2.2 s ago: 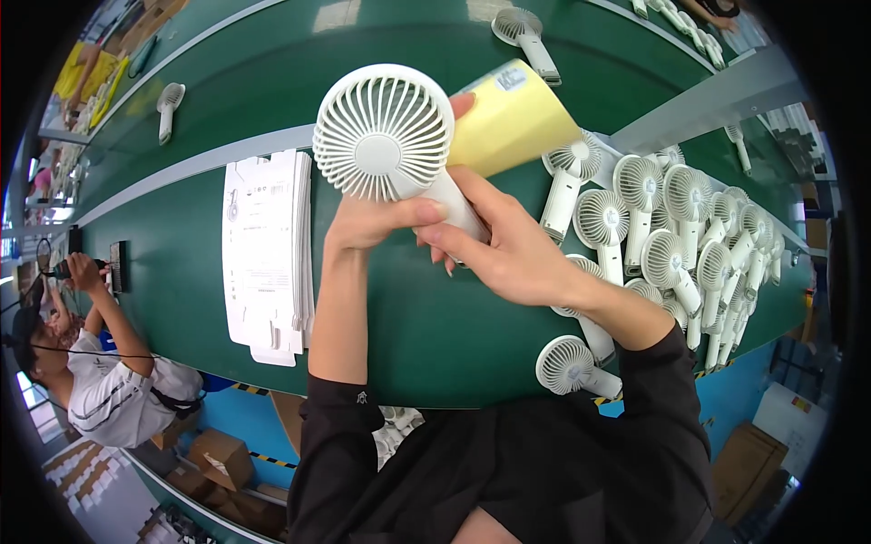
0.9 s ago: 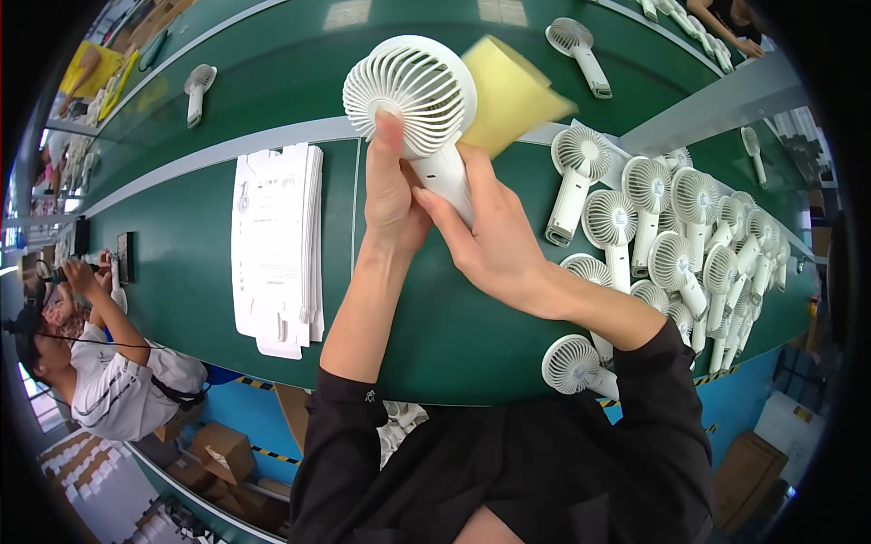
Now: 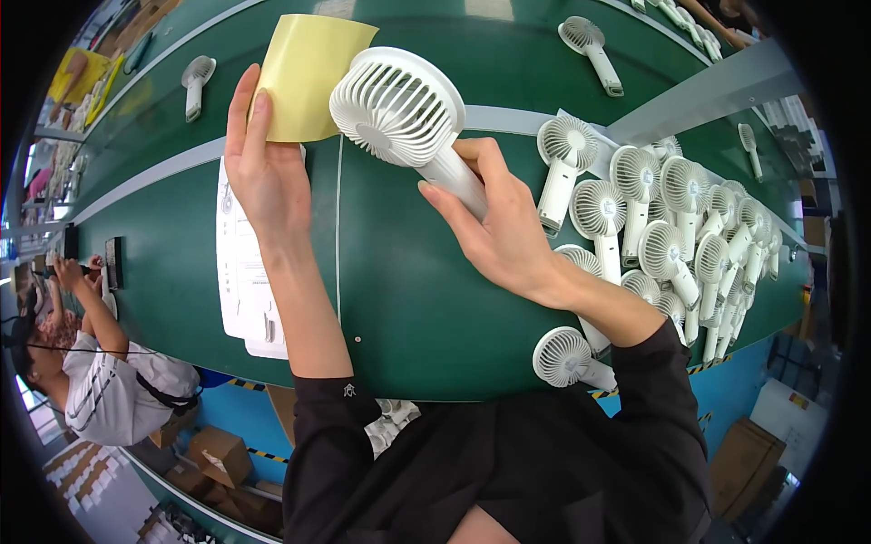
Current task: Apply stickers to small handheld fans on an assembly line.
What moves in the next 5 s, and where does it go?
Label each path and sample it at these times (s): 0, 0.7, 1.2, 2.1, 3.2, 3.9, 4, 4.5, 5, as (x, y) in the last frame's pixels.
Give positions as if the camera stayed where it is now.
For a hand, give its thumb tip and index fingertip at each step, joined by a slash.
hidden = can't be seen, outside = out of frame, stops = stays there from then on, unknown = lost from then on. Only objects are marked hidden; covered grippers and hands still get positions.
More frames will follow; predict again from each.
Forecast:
yellow sticker sheet: (308, 75) (300, 77) (318, 87) (364, 80) (363, 102) (380, 114) (380, 114) (363, 98) (250, 91)
white handheld fan: (412, 129) (401, 144) (419, 156) (425, 203) (425, 203) (425, 203) (425, 203) (415, 197) outside
small label sticker: hidden hidden hidden (457, 122) (417, 169) (419, 172) (418, 172) (425, 169) hidden
left hand: (253, 97)/(260, 71) (246, 96)/(251, 71) (292, 92)/(268, 64) (364, 117)/(352, 65) (402, 148)/(366, 89) (405, 148)/(376, 99) (406, 151)/(379, 101) (396, 139)/(368, 93) (233, 109)/(220, 90)
right hand: (428, 194)/(444, 156) (429, 203)/(442, 159) (434, 209)/(444, 184) (451, 150)/(461, 132) (425, 166)/(427, 158) (428, 168)/(432, 160) (426, 168)/(431, 160) (419, 197)/(424, 136) (399, 19)/(421, 12)

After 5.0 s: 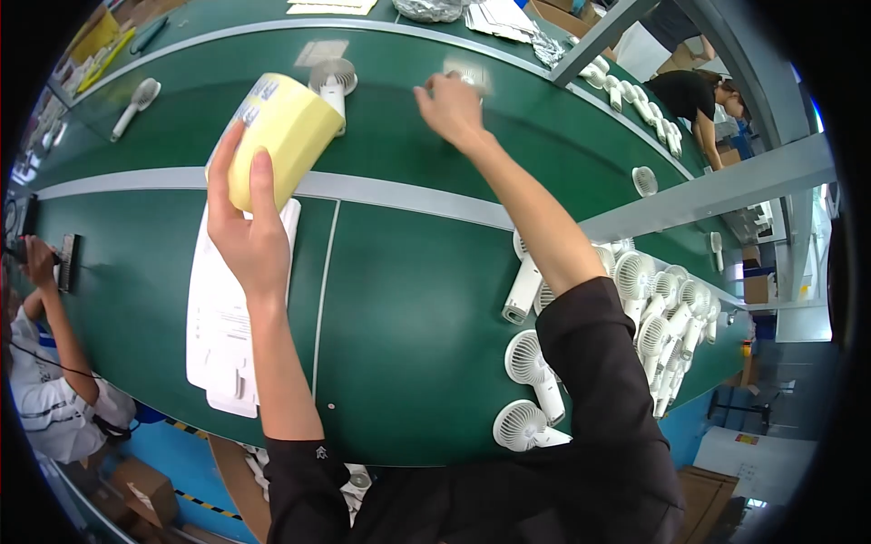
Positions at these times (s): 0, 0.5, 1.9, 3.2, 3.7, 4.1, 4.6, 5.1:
yellow sticker sheet: (279, 136) (214, 142) (484, 191) (356, 150) (426, 160) (397, 173) (333, 152) (332, 168)
white handheld fan: (463, 84) (583, 171) stops
white handheld fan: (332, 88) (345, 92) (449, 226) (432, 249) (416, 287) stops
small label sticker: hidden hidden hidden hidden hidden (423, 185) (407, 246) (407, 248)
left hand: (260, 150)/(246, 122) (233, 166)/(225, 127) (430, 222)/(437, 184) (326, 156)/(313, 115) (427, 226)/(434, 183) (407, 206)/(409, 173) (344, 163)/(324, 124) (341, 161)/(319, 123)
right hand: (410, 91)/(429, 87) (340, 112)/(363, 99) (417, 264)/(396, 237) (425, 285)/(436, 260) (459, 195)/(459, 172) (441, 192)/(448, 165) (414, 236)/(417, 232) unknown

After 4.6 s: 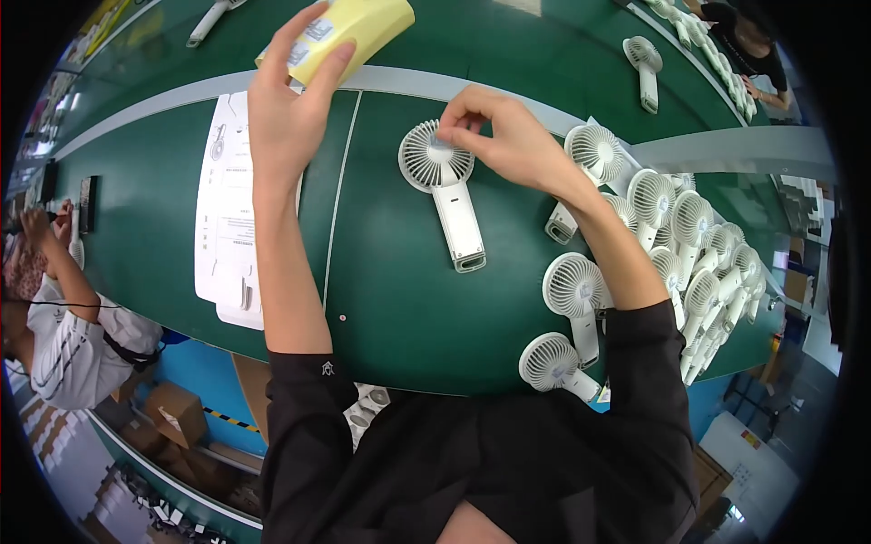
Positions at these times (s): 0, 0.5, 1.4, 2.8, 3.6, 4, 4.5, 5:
yellow sticker sheet: (343, 33) (342, 50) (333, 33) (271, 32) (291, 25) (344, 24) outside (348, 25)
white handheld fan: (445, 185) (445, 185) (437, 177) (645, 68) stops
white handheld fan: (215, 16) (215, 16) (215, 16) outside outside (512, 23) (514, 41) (487, 55)
left hand: (355, 43)/(332, 7) (351, 40)/(326, 6) (343, 47)/(322, 12) (285, 45)/(260, 18) (295, 31)/(282, 4) (357, 28)/outside (361, 50)/(381, 22) (366, 52)/(381, 21)

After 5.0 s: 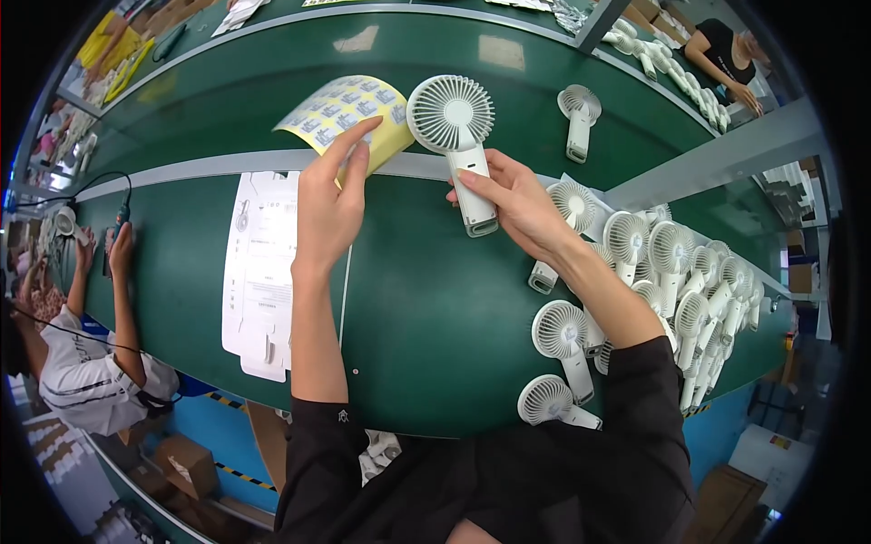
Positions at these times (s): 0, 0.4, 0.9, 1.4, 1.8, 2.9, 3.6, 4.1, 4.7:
yellow sticker sheet: (347, 122) (378, 135) (402, 146) (399, 152) (342, 132) (374, 160) (375, 157) (363, 128) (354, 124)
white handheld fan: (457, 141) (437, 240) (427, 254) (427, 254) (427, 254) (427, 254) (427, 254) (458, 137) (546, 101)
small label sticker: hidden hidden hidden hidden (424, 177) (425, 225) (431, 222) hidden hidden
left hand: (363, 146)/(373, 118) (379, 162)/(370, 122) (402, 163)/(404, 134) (414, 174)/(418, 141) (400, 186)/(354, 112) (410, 216)/(386, 152) (414, 213)/(387, 152) (359, 137)/(350, 107) (344, 135)/(339, 103)
right hand: (462, 170)/(452, 163) (445, 272)/(461, 264) (449, 205)/(454, 195) (434, 172)/(422, 154) (432, 178)/(436, 168) (431, 224)/(437, 217) (434, 208)/(441, 186) (453, 129)/(470, 84) (532, 237)/(566, 236)

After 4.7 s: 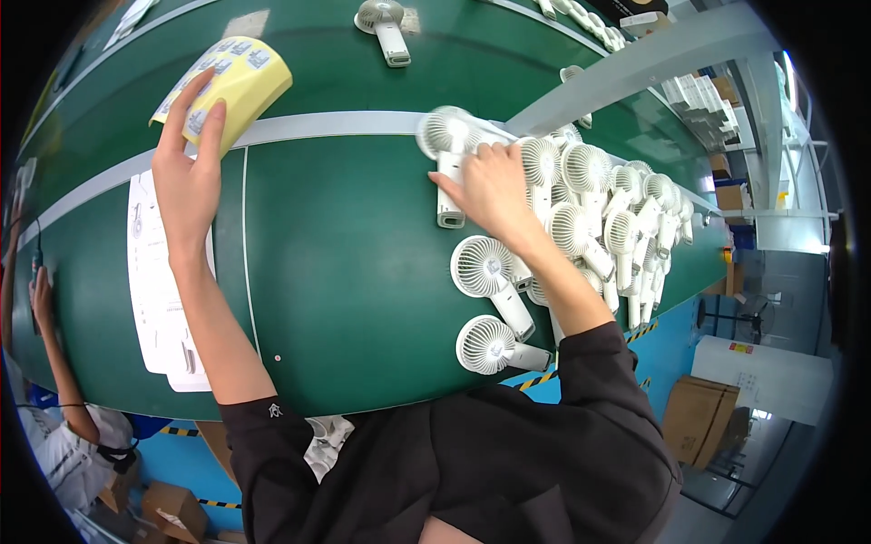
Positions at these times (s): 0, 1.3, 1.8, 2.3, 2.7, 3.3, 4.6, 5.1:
yellow sticker sheet: (229, 90) (236, 100) (240, 92) (278, 106) (279, 99) (269, 80) (319, 158) (319, 175)
white handheld fan: (449, 158) (369, 141) (355, 172) (337, 218) (336, 209) (408, 124) (355, 241) (362, 252)
left hand: (219, 102)/(213, 72) (234, 108)/(232, 78) (240, 108)/(235, 76) (284, 133)/(274, 90) (283, 124)/(274, 84) (283, 101)/(263, 59) (310, 170)/(298, 149) (314, 176)/(311, 151)
right hand: (435, 179)/(472, 171) (370, 189)/(374, 167) (363, 212)/(377, 191) (343, 253)/(382, 230) (347, 241)/(383, 221) (370, 176)/(376, 164) (347, 262)/(401, 255) (331, 176)/(322, 156)

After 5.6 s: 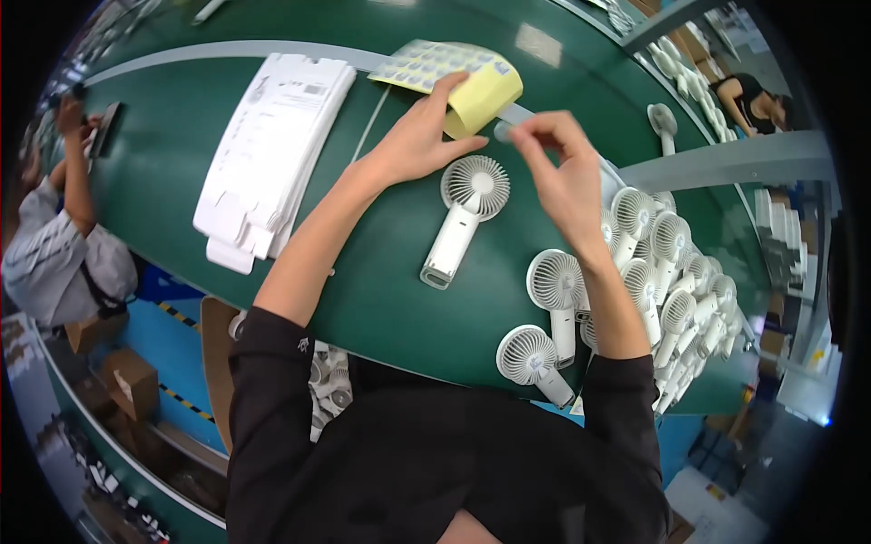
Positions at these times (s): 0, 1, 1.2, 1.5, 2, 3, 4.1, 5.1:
yellow sticker sheet: (452, 79) (470, 111) (468, 111) (470, 110) (469, 109) (465, 102) (473, 108) (472, 109)
white handheld fan: (467, 212) (467, 212) (467, 212) (467, 212) (474, 219) (478, 212) (486, 209) (487, 208)
small label sticker: (505, 132) (488, 191) (484, 192) (487, 192) (486, 188) (485, 180) hidden hidden
left hand: (484, 143)/(465, 73) (483, 170)/(481, 114) (482, 171)/(480, 114) (483, 174)/(482, 116) (488, 179)/(484, 118) (479, 158)/(477, 106) (491, 170)/(488, 124) (493, 171)/(488, 127)
right hand: (517, 136)/(524, 130) (495, 193)/(504, 192) (492, 195)/(503, 193) (494, 195)/(504, 194) (489, 196)/(503, 172) (491, 197)/(517, 180) (474, 232)/(506, 219) (477, 233)/(501, 227)

